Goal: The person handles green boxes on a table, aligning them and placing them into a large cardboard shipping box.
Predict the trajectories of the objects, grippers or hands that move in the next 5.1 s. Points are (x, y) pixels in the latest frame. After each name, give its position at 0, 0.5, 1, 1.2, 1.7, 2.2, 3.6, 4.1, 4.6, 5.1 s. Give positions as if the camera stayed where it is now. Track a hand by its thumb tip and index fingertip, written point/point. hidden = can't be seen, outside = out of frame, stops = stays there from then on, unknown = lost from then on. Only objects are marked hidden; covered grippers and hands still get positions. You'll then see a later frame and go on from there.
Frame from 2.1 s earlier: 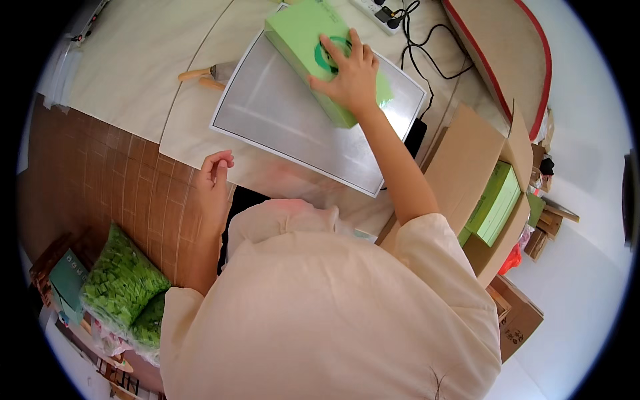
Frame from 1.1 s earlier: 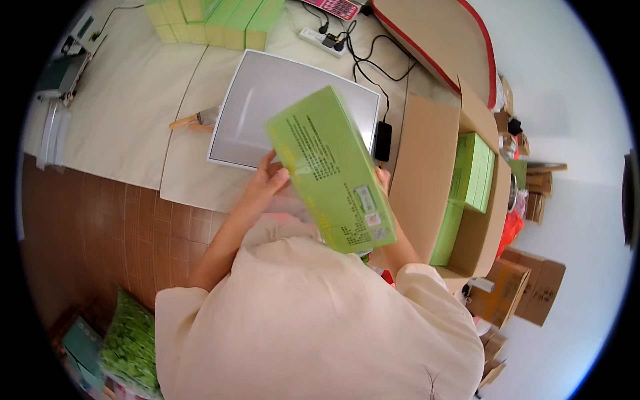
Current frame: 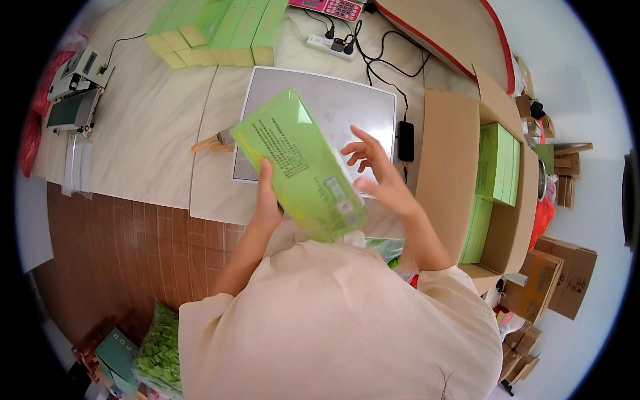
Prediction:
green tea box: (298, 166) (357, 187) (353, 192) (338, 159) (315, 156) (280, 135) (300, 87) (334, 179) (386, 193) (482, 197)
left hand: (269, 160)/(279, 148) (306, 150)/(316, 137) (314, 193)/(316, 168) (302, 156)/(295, 131) (288, 167)/(282, 147) (268, 145)/(260, 136) (267, 212)/(275, 209) (258, 204)/(267, 200) (358, 185)/(357, 173) (459, 188)/(451, 170)
right hand: (343, 198)/(353, 131) (367, 219)/(373, 165) (341, 216)/(351, 173) (324, 182)/(331, 139) (351, 125)/(316, 130) (369, 139)/(364, 128) (299, 105)/(292, 71) (340, 207)/(331, 171) (424, 186)/(393, 185) (487, 233)/(483, 212)

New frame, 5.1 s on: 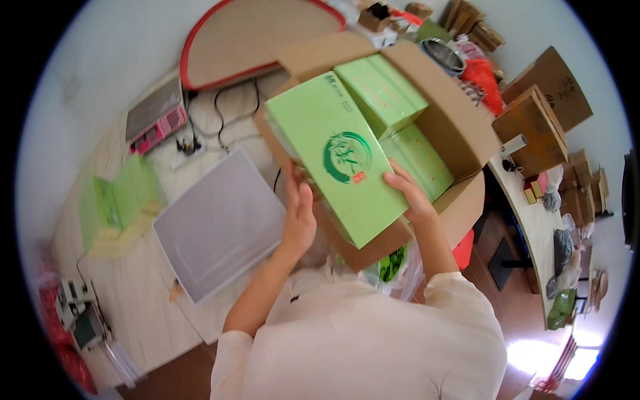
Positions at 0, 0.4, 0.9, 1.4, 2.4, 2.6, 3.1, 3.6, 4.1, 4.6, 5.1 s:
green tea box: (337, 158) (363, 107) (341, 104) stops
green tea box: hidden hidden hidden hidden (87, 220) (97, 218) (99, 216) (189, 247) (213, 253) (216, 250) (234, 243)
green tea box: (108, 210) (108, 210) (108, 210) (108, 210) (108, 210) (109, 202) (110, 194) (180, 218) (199, 226) (201, 223) (212, 216)
left hand: (294, 184)/(298, 167) (297, 195)/(305, 188) (260, 232)/(266, 227) (186, 243)/(194, 236) (91, 223)/(93, 228) (93, 220)/(95, 226) (100, 216)/(104, 217) (226, 252)/(198, 248) (204, 276)/(182, 288) (167, 248)/(173, 246) (181, 250)/(202, 242)
right hand: (385, 175)/(373, 158) (373, 125)/(379, 104) (374, 110)/(378, 102) (327, 150)/(322, 141) (110, 196)/(114, 191) (111, 194)/(117, 190) (101, 186)/(107, 187) (158, 212)/(165, 214) (190, 195)/(189, 197) (243, 190)/(244, 182) (241, 181)/(246, 167)

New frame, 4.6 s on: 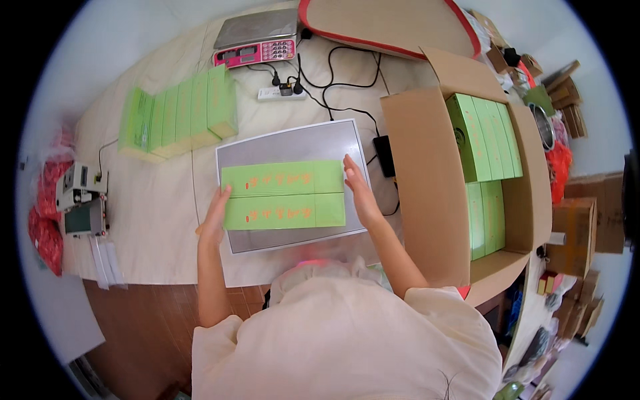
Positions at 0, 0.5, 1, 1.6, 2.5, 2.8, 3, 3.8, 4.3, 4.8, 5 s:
green tea box: (285, 212) (310, 214) (311, 210) (244, 233) (311, 210) (297, 209) (296, 206) (297, 202) (291, 205) stops
green tea box: (283, 178) (302, 179) (297, 175) (230, 202) (307, 177) (290, 176) (290, 174) (290, 170) (286, 173) (289, 181) (292, 177)
left hand: (228, 186)/(231, 183) (244, 195)/(267, 194) (245, 195)/(261, 193) (182, 228)/(196, 222) (244, 185)/(262, 185) (230, 187)/(244, 185) (233, 187)/(243, 184) (234, 183)/(243, 183) (240, 243)/(240, 234) (275, 224)/(275, 216) (281, 209)/(272, 201)
right hand: (350, 171)/(346, 158) (359, 163)/(362, 147) (354, 152)/(354, 144) (277, 175)/(276, 166) (360, 171)/(363, 163) (342, 167)/(347, 159) (342, 166)/(347, 157) (341, 162)/(349, 153) (319, 132)/(320, 123) (251, 180)/(260, 175) (258, 181)/(259, 162)

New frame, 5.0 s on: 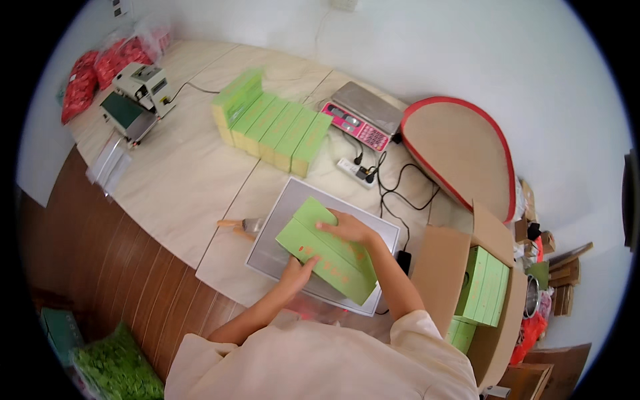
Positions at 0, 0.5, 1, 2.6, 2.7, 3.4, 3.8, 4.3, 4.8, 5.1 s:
green tea box: (323, 263) (344, 220) (330, 223) (322, 229) (320, 239) (309, 270) (308, 269) (322, 275) (344, 278) (299, 261)
green tea box: (338, 240) (382, 231) (367, 238) (366, 244) (367, 245) (332, 247) (328, 248) (333, 248) (354, 252) (306, 233)
left hand: (317, 257)/(311, 247) (340, 247)/(320, 214) (330, 196)/(328, 182) (302, 226)/(302, 229) (303, 239)/(298, 237) (334, 299)/(285, 268) (258, 246)/(237, 227) (285, 220)/(284, 227) (297, 228)/(301, 240) (249, 209)/(256, 220)
right hand: (319, 225)/(323, 211) (380, 261)/(391, 241) (390, 223)/(392, 210) (368, 248)/(359, 247) (361, 248)/(354, 247) (343, 225)/(330, 230) (395, 223)/(376, 225) (395, 262)/(385, 252) (416, 255)/(405, 247) (364, 236)/(357, 231)

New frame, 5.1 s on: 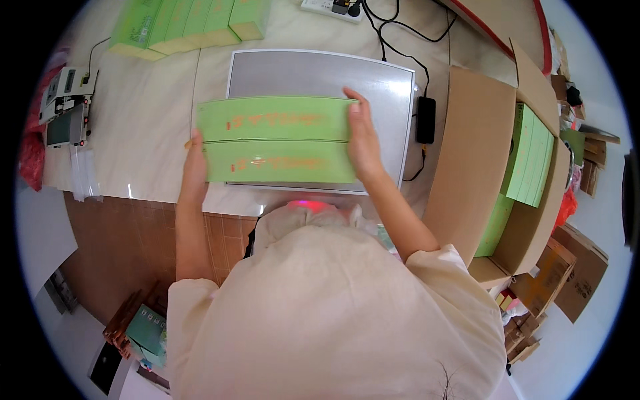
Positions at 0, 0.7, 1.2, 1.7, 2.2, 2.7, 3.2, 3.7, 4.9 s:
green tea box: (280, 162) (353, 164) (310, 156) (302, 157) (285, 100) (280, 109) (280, 109) (280, 109) (267, 121)
green tea box: (276, 119) (366, 124) (317, 114) (314, 109) (368, 75) (355, 92) (355, 92) (355, 92) (344, 99)
left hand: (194, 130)/(214, 129) (280, 104)/(292, 111) (219, 110)/(238, 102) (270, 143)/(275, 129) (282, 155)/(262, 88) (212, 160)/(246, 104) (209, 154)/(242, 114) (205, 141)/(239, 108) (232, 99)/(265, 91)
right hand: (357, 103)/(347, 92) (441, 138)/(427, 125) (407, 116)/(391, 111) (296, 106)/(295, 76) (370, 178)/(397, 95) (422, 136)/(397, 94) (424, 125)/(394, 103) (420, 122)/(389, 108) (363, 80)/(344, 75)

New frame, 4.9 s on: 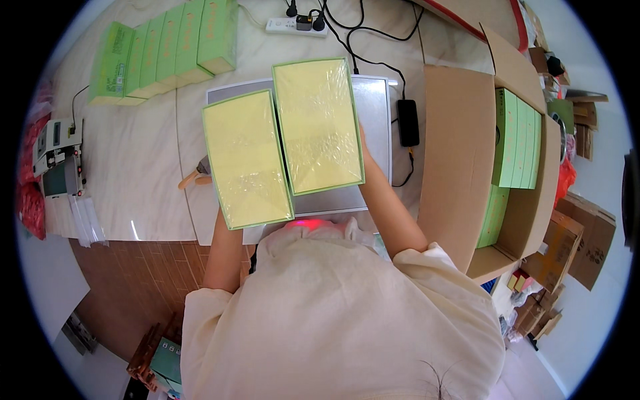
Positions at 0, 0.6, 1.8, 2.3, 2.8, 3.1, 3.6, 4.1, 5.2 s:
green tea box: (248, 160) (302, 215) (246, 237) (207, 224) (219, 258) (184, 244) (172, 266) (172, 286) (189, 239)
green tea box: (318, 126) (356, 212) (363, 234) (378, 204) (338, 229) (333, 194) (229, 198) (189, 243) (443, 148)
left hand: (214, 140)/(243, 125) (250, 165)/(272, 159) (262, 226)/(251, 195) (175, 214)/(184, 185) (209, 219)/(231, 202) (174, 216)/(186, 200) (154, 284)/(157, 258) (161, 297)/(158, 276) (156, 260)/(166, 238)
right hand: (336, 100)/(317, 96) (341, 161)/(317, 165) (350, 217)/(349, 185) (422, 163)/(401, 145) (362, 213)/(330, 213) (360, 184)/(324, 186) (264, 168)/(251, 152) (232, 221)/(194, 216) (425, 152)/(401, 144)

